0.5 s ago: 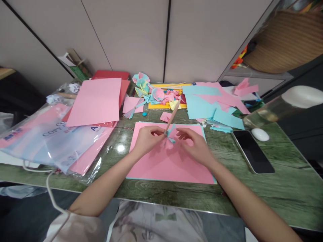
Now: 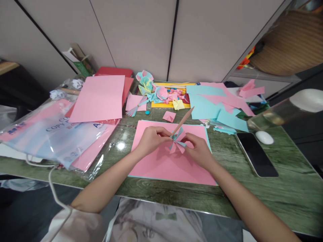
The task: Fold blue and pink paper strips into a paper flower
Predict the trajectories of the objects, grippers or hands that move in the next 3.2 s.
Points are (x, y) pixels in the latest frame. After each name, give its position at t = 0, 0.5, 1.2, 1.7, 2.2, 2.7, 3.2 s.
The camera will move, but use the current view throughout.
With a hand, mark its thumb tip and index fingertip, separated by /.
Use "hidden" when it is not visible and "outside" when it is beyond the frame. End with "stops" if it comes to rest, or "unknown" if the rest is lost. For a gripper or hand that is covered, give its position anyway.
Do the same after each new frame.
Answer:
wooden pencil: (183, 121) (185, 120) (183, 130) (214, 124) (195, 132) stops
right hand: (183, 145)/(178, 142) (185, 145)/(179, 143) (184, 141)/(178, 131) (215, 121)/(208, 126) (187, 141)/(182, 128) (181, 145)/(176, 136) (181, 146)/(178, 141)

